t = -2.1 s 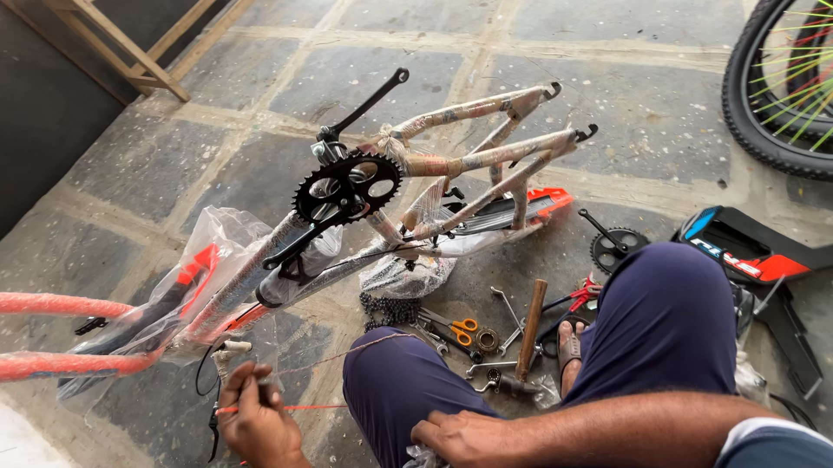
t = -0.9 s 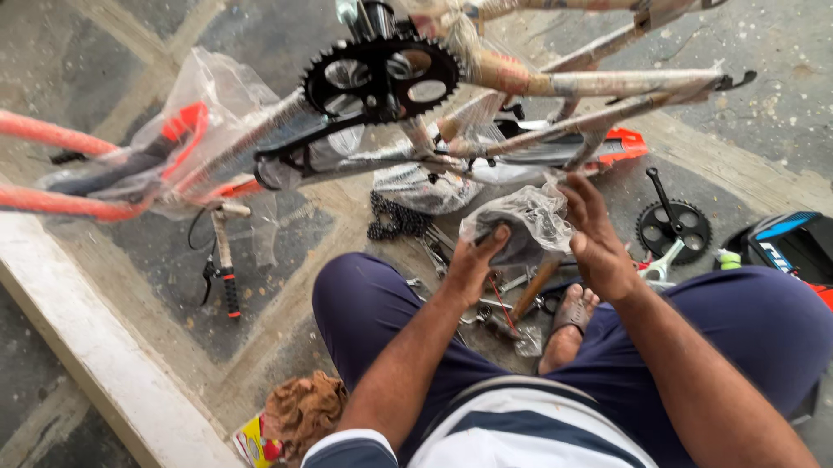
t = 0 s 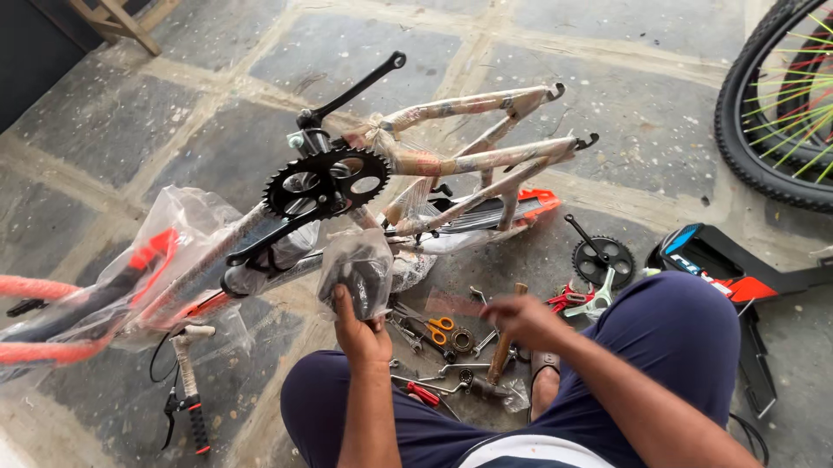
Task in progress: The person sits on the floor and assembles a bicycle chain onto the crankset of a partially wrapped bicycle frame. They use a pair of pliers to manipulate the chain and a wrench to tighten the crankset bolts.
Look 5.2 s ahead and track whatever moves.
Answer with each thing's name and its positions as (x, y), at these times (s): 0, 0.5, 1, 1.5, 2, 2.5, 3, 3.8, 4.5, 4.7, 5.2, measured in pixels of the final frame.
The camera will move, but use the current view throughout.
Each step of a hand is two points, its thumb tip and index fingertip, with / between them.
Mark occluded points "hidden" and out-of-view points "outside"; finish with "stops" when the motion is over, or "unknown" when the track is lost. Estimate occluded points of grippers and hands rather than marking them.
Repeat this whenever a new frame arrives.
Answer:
clear plastic bag of black pedals: (355, 274) (483, 279) (465, 289) (459, 284) (455, 279) (440, 275) (443, 279) (470, 282) (499, 298) (499, 302) (501, 306)
thin red hacksaw blade: (462, 308) (520, 251) (498, 280) (505, 280) (490, 292) (528, 309) (532, 326) (519, 307) (509, 293) (504, 299) (505, 304)
left hand: (344, 291)/(357, 282) (434, 312)/(438, 275) (458, 310)/(450, 278) (443, 289)/(445, 276) (453, 298)/(448, 280) (461, 293)/(431, 289) (461, 295)/(424, 287) (477, 307)/(449, 292) (422, 286)/(429, 275) (425, 286)/(424, 263) (425, 291)/(419, 265)
right hand: (490, 322)/(481, 315) (497, 289)/(491, 283) (474, 338)/(484, 268) (490, 327)/(494, 282) (487, 314)/(492, 275) (516, 310)/(503, 298) (512, 316)/(505, 304) (492, 306)/(490, 301) (522, 310)/(514, 307) (519, 313)/(514, 309) (519, 318)/(514, 314)

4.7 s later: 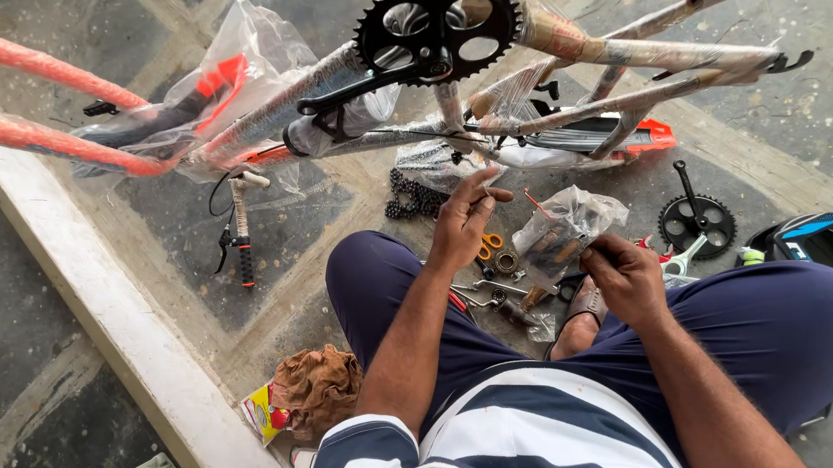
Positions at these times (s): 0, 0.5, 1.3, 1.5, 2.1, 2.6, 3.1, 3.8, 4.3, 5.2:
clear plastic bag of black pedals: (566, 234) (566, 239) (562, 246) (563, 245) (557, 232) (519, 187) (521, 196) (459, 174) (461, 180) (436, 205)
thin red hacksaw blade: (573, 233) (572, 239) (569, 244) (570, 243) (748, 261) (638, 230) (630, 252) (607, 227) hidden hidden
left hand: (490, 197)/(496, 171) (488, 203)/(490, 172) (493, 202)/(501, 190) (502, 216)/(505, 181) (514, 232)/(522, 211) (526, 210)/(497, 182) (523, 219)/(499, 180) (473, 190)/(440, 174) (474, 194)/(441, 182) (452, 218)/(421, 212)
right hand: (586, 251)/(581, 246) (584, 257)/(578, 251) (580, 261)/(575, 256) (580, 261)/(574, 255) (607, 244)/(598, 230) (584, 222)/(577, 212) (588, 235)/(589, 231) (619, 249)/(615, 244) (568, 223)/(567, 208) (486, 169)/(484, 166)

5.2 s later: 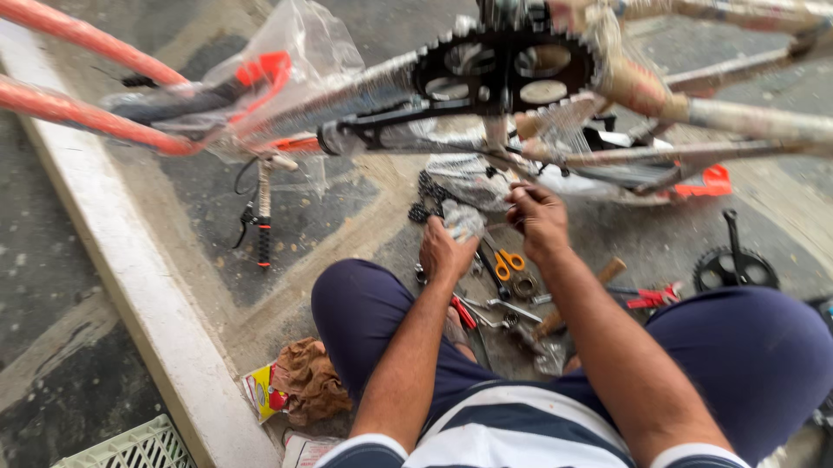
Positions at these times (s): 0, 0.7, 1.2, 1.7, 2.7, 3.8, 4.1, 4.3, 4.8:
clear plastic bag of black pedals: (461, 221) hidden hidden hidden (450, 216) (466, 204) (480, 189) (499, 183) (490, 186)
left hand: (475, 237)/(443, 225) (454, 146)/(448, 137) (422, 139)/(412, 133) (423, 145)/(412, 141) (436, 185)/(430, 182) (454, 219)/(475, 196) (476, 202)/(489, 186) (451, 200)/(468, 181) (463, 188)/(457, 169)
right hand: (519, 192)/(518, 188) (449, 165)/(444, 160) (470, 136)/(458, 130) (451, 157)/(458, 145) (476, 217)/(482, 219) (518, 172)/(510, 180) (491, 228)/(502, 169) (528, 196)/(504, 168) (522, 199)/(492, 177)

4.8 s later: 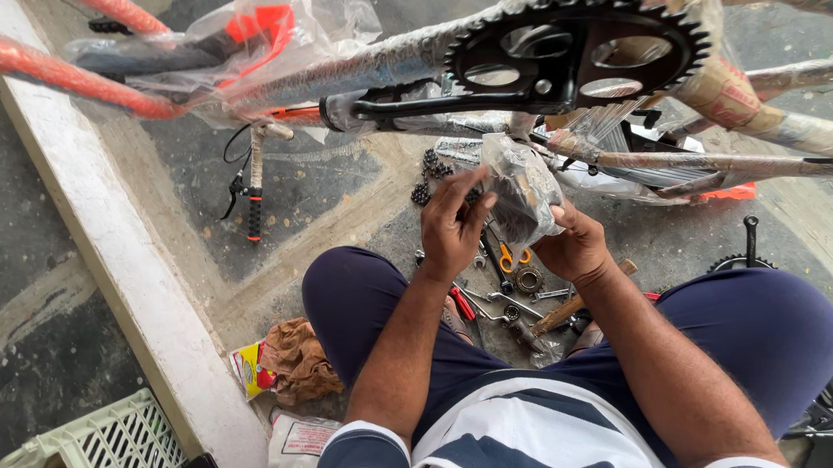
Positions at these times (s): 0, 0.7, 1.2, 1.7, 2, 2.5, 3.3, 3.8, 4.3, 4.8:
clear plastic bag of black pedals: (521, 192) (515, 185) (543, 179) (536, 215) (499, 183) (479, 178) (524, 230) (537, 222) (533, 212) (526, 222)
thin red hacksaw blade: hidden hidden hidden hidden hidden (541, 217) (535, 179) (561, 168) (556, 171) (562, 189)
left hand: (492, 194)/(487, 171) (476, 200)/(493, 190) (415, 178)/(410, 168) (519, 214)/(520, 201) (480, 187)/(477, 178) (450, 167)/(463, 168) (471, 217)/(500, 200) (504, 273)/(503, 195) (485, 237)/(495, 200) (513, 261)/(506, 196)
right hand: (557, 212)/(520, 179) (500, 244)/(555, 156) (584, 189)/(544, 166) (574, 182)/(535, 190) (553, 215)/(556, 212) (549, 244)/(549, 244) (504, 282)/(546, 228) (524, 265)/(548, 248) (518, 269)/(572, 226) (509, 265)/(575, 209)

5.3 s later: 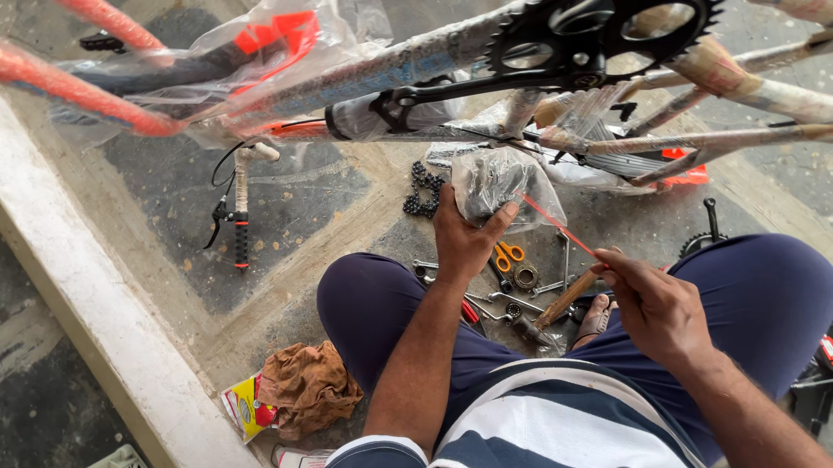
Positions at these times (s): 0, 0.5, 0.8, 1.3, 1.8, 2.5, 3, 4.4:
clear plastic bag of black pedals: (501, 187) (506, 194) (552, 213) (558, 233) (546, 243) (546, 248) (559, 230) (470, 169)
thin red hacksaw blade: (579, 243) (567, 241) (559, 233) (548, 222) (535, 231) (542, 235) (590, 232) (605, 230)
left hand: (511, 206)/(483, 183) (526, 219)/(486, 194) (563, 248)/(527, 215) (469, 188)/(469, 165) (493, 203)/(485, 161) (504, 209)/(521, 182) (496, 197)/(506, 178) (481, 180)/(453, 166)
right hand: (613, 277)/(605, 249) (606, 276)/(589, 251) (586, 254)/(578, 243) (598, 270)/(590, 253) (587, 276)/(579, 263) (596, 276)/(581, 264) (616, 247)/(608, 234) (646, 253)/(646, 244)

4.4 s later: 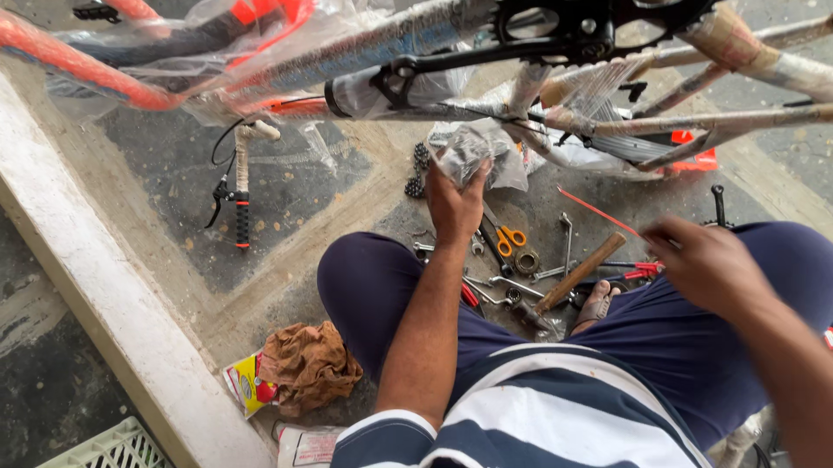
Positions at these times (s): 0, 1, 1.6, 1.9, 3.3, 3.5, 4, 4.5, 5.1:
clear plastic bag of black pedals: (475, 156) (469, 176) hidden hidden hidden hidden hidden hidden hidden
thin red hacksaw blade: (612, 221) hidden (554, 233) (554, 233) (554, 233) (554, 233) (554, 233) hidden hidden
black brake cable with metal end: (484, 114) hidden hidden hidden hidden hidden hidden (495, 171) (514, 176)
left hand: (486, 167)/(457, 152) (477, 195)/(454, 168) (418, 197)/(411, 192) (426, 183)/(419, 181) (434, 102)/(433, 109) (439, 107)/(436, 114) (458, 130)/(451, 135) (460, 133)/(459, 142) (462, 127)/(464, 132)
right hand: (653, 244)/(653, 236) (489, 164)/(490, 165) (462, 145)/(456, 148) (463, 136)/(451, 139) (481, 116)/(455, 99) (451, 134)/(457, 123) (487, 160)/(490, 148) (487, 138)/(484, 143) (474, 145)/(468, 153)

